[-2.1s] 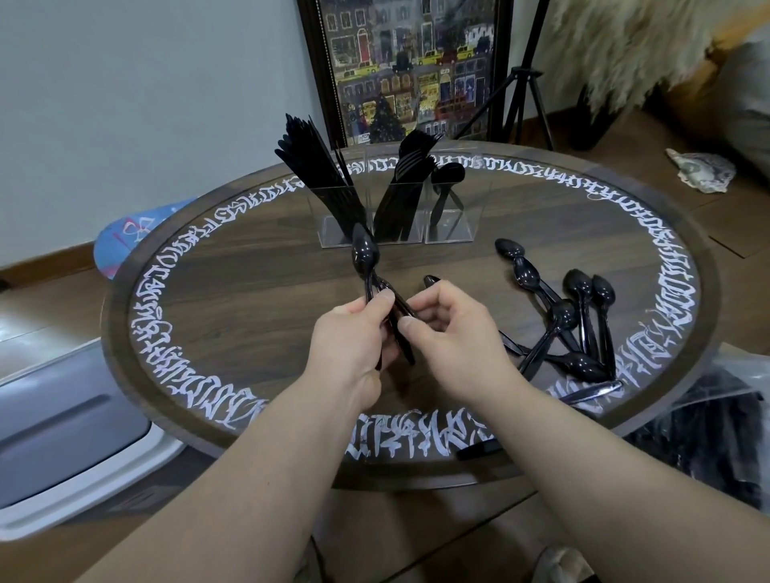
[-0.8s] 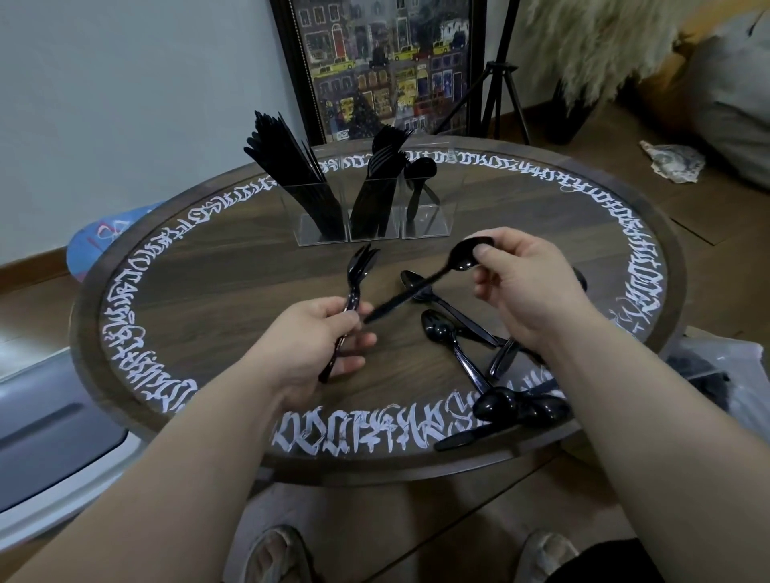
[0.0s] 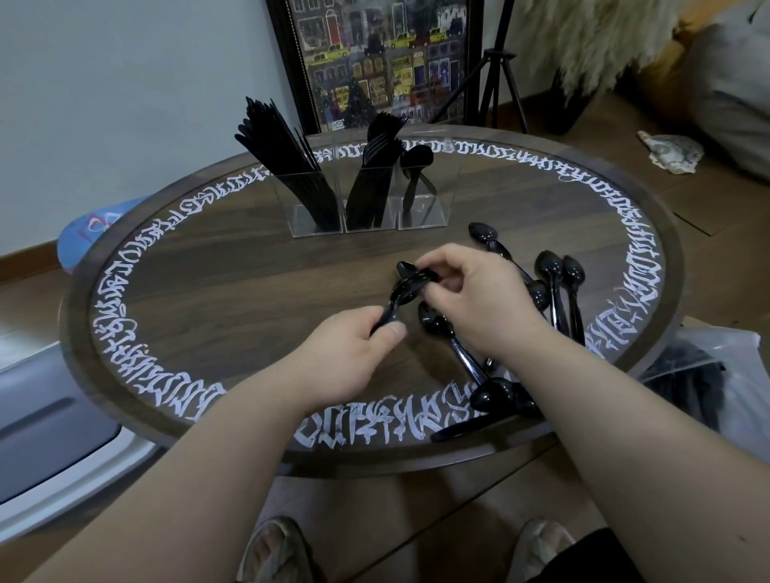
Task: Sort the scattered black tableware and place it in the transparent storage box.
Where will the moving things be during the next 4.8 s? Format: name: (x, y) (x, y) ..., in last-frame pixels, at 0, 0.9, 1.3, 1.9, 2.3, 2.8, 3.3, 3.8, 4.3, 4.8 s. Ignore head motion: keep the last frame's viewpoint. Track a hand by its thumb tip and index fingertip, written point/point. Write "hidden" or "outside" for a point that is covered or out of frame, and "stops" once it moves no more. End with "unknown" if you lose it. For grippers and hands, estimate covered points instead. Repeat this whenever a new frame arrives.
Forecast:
bunch of black plastic spoons: (391, 313) (358, 292) (365, 291) (386, 305) (384, 309) (392, 314) (406, 288) (434, 212) (482, 67) (435, 152)
black plastic spoon: (461, 352) (461, 334) (441, 297) (390, 305) (385, 309) (393, 314) (407, 287) (440, 200) (486, 50) (436, 137)
left hand: (405, 318)/(405, 342) (369, 296)/(366, 318) (376, 293)/(372, 309) (388, 314)/(380, 321) (379, 323)/(378, 326) (402, 319)/(393, 323) (395, 294)/(386, 307) (415, 226)/(399, 192) (399, 204)/(379, 147) (419, 164)/(411, 123)
right hand: (419, 281)/(409, 262) (447, 339)/(458, 331) (430, 296)/(440, 294) (426, 282)/(417, 283) (431, 266)/(423, 275) (430, 300)/(400, 268) (445, 259)/(425, 229) (484, 182)/(465, 164) (525, 27)/(512, 1) (446, 120)/(432, 103)

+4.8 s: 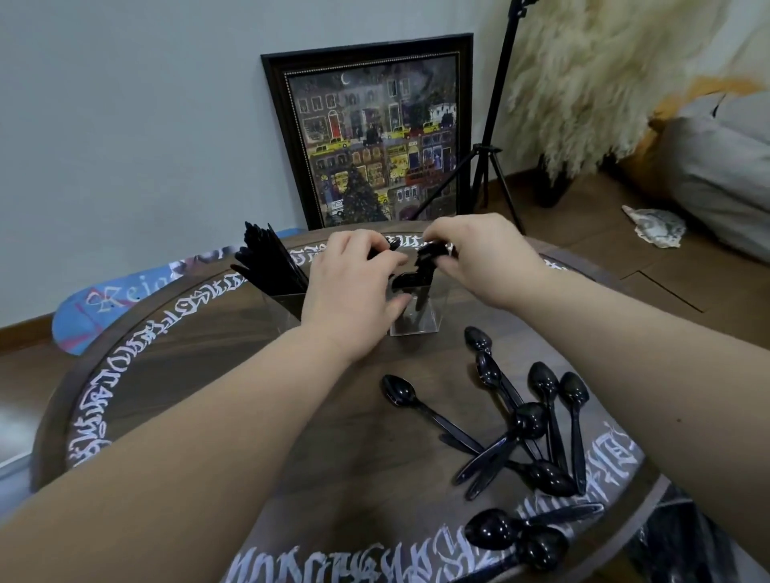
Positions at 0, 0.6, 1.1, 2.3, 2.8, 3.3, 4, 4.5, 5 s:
bunch of black plastic spoons: (423, 279) (421, 290) (422, 292) (420, 295) (422, 295) stops
black plastic spoon: (438, 418) (438, 418) (438, 418) (438, 418) (438, 418) (438, 418) (420, 419) (381, 425) (381, 425)
black plastic spoon: (551, 420) (551, 420) (551, 420) (551, 420) (551, 420) (554, 424) (483, 417) (471, 423) (471, 423)
black plastic spoon: (576, 432) (576, 432) (576, 432) (576, 432) (576, 432) (578, 457) (501, 424) (491, 428) (491, 428)
black plastic spoon: (497, 447) (497, 447) (497, 447) (497, 447) (497, 447) (497, 447) (446, 438) (407, 459) (407, 464)
black plastic spoon: (502, 457) (502, 457) (502, 457) (502, 457) (502, 457) (502, 457) (446, 449) (403, 474) (403, 522)
black plastic spoon: (508, 463) (508, 463) (508, 463) (508, 463) (508, 463) (508, 463) (475, 450) (460, 455) (480, 463)
left hand: (408, 291)/(401, 252) (394, 289)/(392, 269) (401, 277)/(402, 267) (411, 288)/(409, 267) (412, 304)/(408, 258) (444, 433)/(427, 375) (461, 468)/(454, 422) (415, 463)/(402, 419) (462, 474)/(458, 417)
right hand: (434, 252)/(421, 234) (431, 279)/(419, 246) (443, 269)/(428, 249) (430, 295)/(422, 260) (434, 291)/(425, 254) (525, 402)/(530, 358) (496, 471)/(482, 432) (499, 476)/(497, 444) (519, 482)/(505, 446)

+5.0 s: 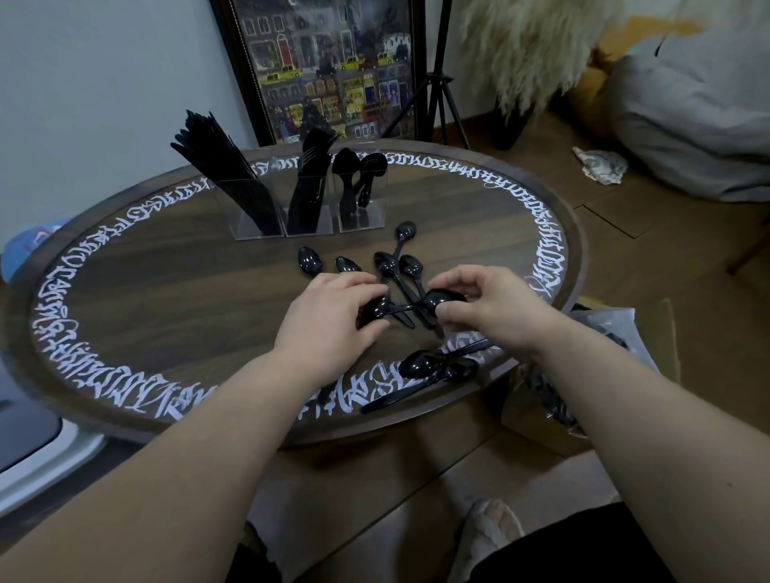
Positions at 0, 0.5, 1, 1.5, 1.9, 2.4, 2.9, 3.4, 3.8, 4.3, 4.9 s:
black plastic spoon: (380, 296) (380, 296) (380, 296) (380, 296) (380, 296) (378, 294) (376, 292) (401, 260) (394, 254) (402, 257) (364, 274)
black plastic spoon: (404, 288) (404, 288) (406, 283) (413, 258) (374, 257) (341, 314) (367, 343) (378, 318) (333, 300) (301, 272) (309, 287)
black plastic spoon: (348, 316) (345, 314) (332, 328) stops
black plastic spoon: (343, 355) (312, 376) (285, 379) (246, 399) stops
black plastic spoon: (407, 307) (358, 282) (313, 269) (306, 261) (321, 255) (321, 275) (292, 272) (287, 273) (327, 298) (300, 272) (310, 287)
left hand: (390, 311)/(389, 272) (352, 281)/(347, 270) (313, 267)/(311, 258) (304, 261)/(307, 267) (324, 257)/(333, 268) (327, 271)/(329, 286) (299, 268)/(313, 266) (296, 268)/(303, 289) (343, 304)/(338, 315) (313, 269)/(305, 286) (327, 294)/(322, 297)
right hand: (436, 313)/(426, 290) (436, 293)/(441, 290) (415, 299)/(429, 304) (429, 276)/(425, 288) (386, 289)/(383, 287) (378, 300)/(365, 299) (378, 306)/(393, 306) (391, 282)/(392, 282) (368, 273)/(382, 271) (382, 275)/(392, 275) (389, 253)/(390, 243)

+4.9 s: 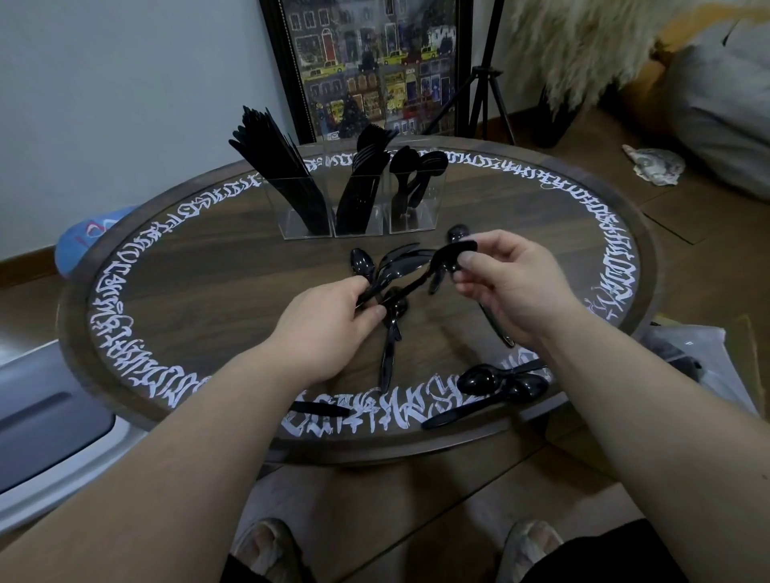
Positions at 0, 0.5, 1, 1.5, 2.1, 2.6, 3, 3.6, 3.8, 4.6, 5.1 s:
black plastic spoon: (420, 280) (376, 307) (371, 306) (373, 302) (378, 295) (387, 293) (387, 290) (325, 285) (323, 293) (280, 295) (270, 299)
black plastic spoon: (367, 293) (372, 305) (367, 303) (373, 302) (378, 295) (387, 293) (387, 290) (325, 286) (322, 293) (279, 295) (268, 299)
black plastic spoon: (390, 339) (390, 339) (390, 339) (390, 339) (390, 339) (390, 339) (390, 339) (390, 337) (391, 337) (406, 329) (401, 322)
black plastic spoon: (367, 293) (372, 305) (367, 303) (373, 302) (378, 295) (387, 293) (387, 290) (325, 286) (322, 293) (279, 295) (268, 299)
left hand: (386, 302)/(379, 304) (391, 312)/(373, 325) (385, 314)/(367, 329) (389, 310)/(375, 332) (378, 279)/(371, 332) (385, 280)/(387, 325) (396, 283)/(395, 333) (330, 277)/(318, 316) (330, 295)/(318, 322) (291, 296)/(282, 315) (278, 300)/(272, 318)
right hand: (454, 260)/(457, 250) (427, 279)/(432, 267) (423, 285)/(417, 282) (416, 283)/(419, 273) (426, 268)/(426, 247) (431, 268)/(420, 259) (423, 264)/(413, 237) (394, 304)/(409, 291) (388, 296)/(412, 268) (385, 292)/(379, 251) (376, 307)/(372, 272)

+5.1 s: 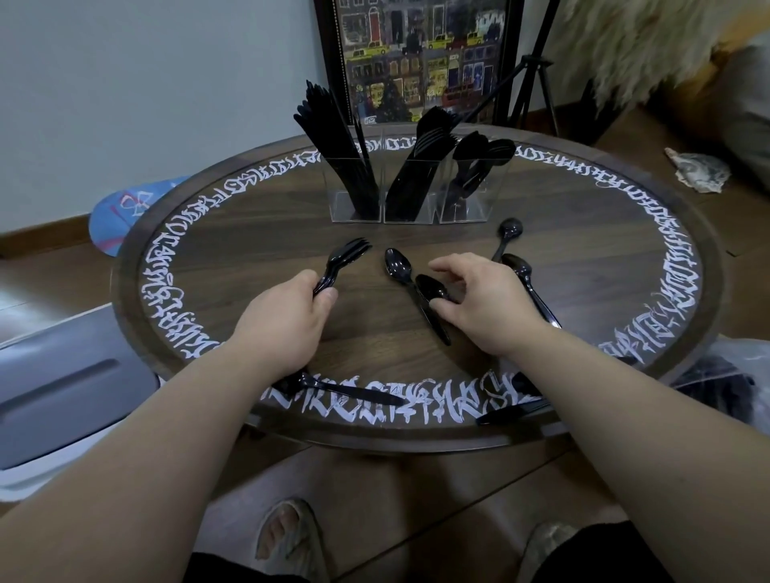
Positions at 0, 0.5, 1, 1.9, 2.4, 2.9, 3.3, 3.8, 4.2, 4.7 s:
black plastic spoon: (419, 296) (419, 296) (422, 296) (449, 306) (443, 326) (458, 304) (454, 312) (512, 261) (460, 294) (442, 300)
black plastic spoon: (325, 281) (318, 280) (276, 285) (363, 306) (379, 291) (380, 288) (388, 284) (406, 259) (435, 286) (449, 298)
black plastic spoon: (325, 281) (318, 280) (276, 285) (363, 306) (379, 291) (380, 288) (388, 284) (406, 259) (435, 286) (449, 298)
black plastic spoon: (461, 314) (437, 279) (416, 298) (449, 307) (449, 326) (464, 304) (462, 310) (528, 258) (477, 290) (458, 296)
black plastic spoon: (339, 388) (339, 388) (339, 388) (422, 357) (444, 330) (459, 304) (456, 312) (516, 261) (464, 293) (446, 299)
black plastic spoon: (325, 281) (318, 280) (276, 285) (363, 306) (379, 291) (380, 288) (388, 284) (406, 259) (435, 286) (449, 298)
left hand: (336, 283)/(326, 300) (327, 282)/(323, 298) (290, 288)/(286, 297) (393, 344)/(381, 317) (414, 325)/(392, 302) (407, 316)/(394, 292) (409, 299)/(411, 286) (442, 271)/(426, 268) (475, 306)/(448, 305) (471, 310)/(463, 320)
right hand: (431, 297)/(428, 261) (424, 269)/(432, 270) (397, 296)/(397, 282) (435, 312)/(449, 304) (434, 327)/(439, 316) (458, 302)/(457, 301) (449, 307)/(431, 292) (485, 250)/(471, 245) (481, 279)/(492, 263) (481, 278)/(495, 256)

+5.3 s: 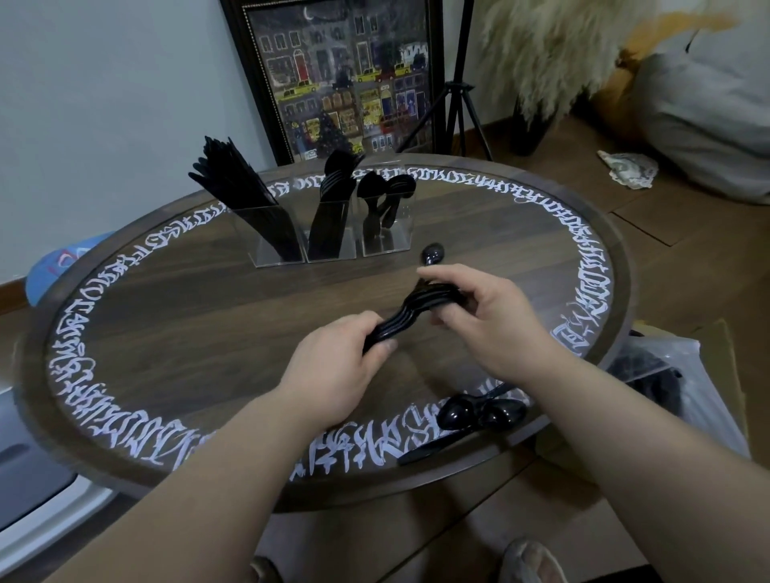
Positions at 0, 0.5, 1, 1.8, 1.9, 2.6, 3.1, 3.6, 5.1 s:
black plastic spoon: (397, 322) (472, 211) (432, 134) (438, 97) (450, 91) (410, 113) (377, 191) (380, 198) (380, 198)
small black plastic spoon: (421, 279) (421, 279) (421, 279) (421, 279) (421, 279) (421, 279) (421, 279) (421, 279) (365, 345)
black plastic spoon: (397, 322) (472, 211) (432, 134) (438, 97) (450, 91) (410, 113) (377, 191) (380, 198) (380, 198)
black plastic spoon: (397, 322) (472, 211) (432, 134) (438, 97) (450, 91) (410, 113) (377, 191) (380, 198) (380, 198)
black plastic spoon: (458, 323) (458, 323) (458, 323) (458, 323) (458, 323) (458, 323) (458, 323) (458, 323) (465, 367)
black plastic spoon: (397, 322) (472, 211) (432, 134) (438, 97) (450, 91) (410, 113) (377, 191) (380, 198) (380, 198)
black plastic spoon: (397, 322) (472, 211) (432, 134) (438, 97) (450, 91) (410, 113) (377, 191) (380, 198) (380, 198)
black plastic spoon: (397, 322) (472, 211) (432, 134) (438, 97) (450, 91) (410, 113) (377, 191) (380, 198) (380, 198)
left hand: (396, 333)/(393, 331) (373, 303)/(355, 262) (372, 300)/(356, 261) (362, 248)/(356, 198) (361, 251)/(355, 199) (357, 255)/(354, 199) (357, 260)/(352, 199) (398, 291)/(399, 240) (365, 361)/(356, 344)
right hand: (434, 306)/(414, 276) (504, 201)/(500, 181) (465, 107)/(454, 83) (471, 61)/(459, 39) (487, 51)/(474, 32) (434, 68)/(419, 55) (382, 155)/(370, 139) (445, 248)/(458, 244) (455, 364)/(457, 358)

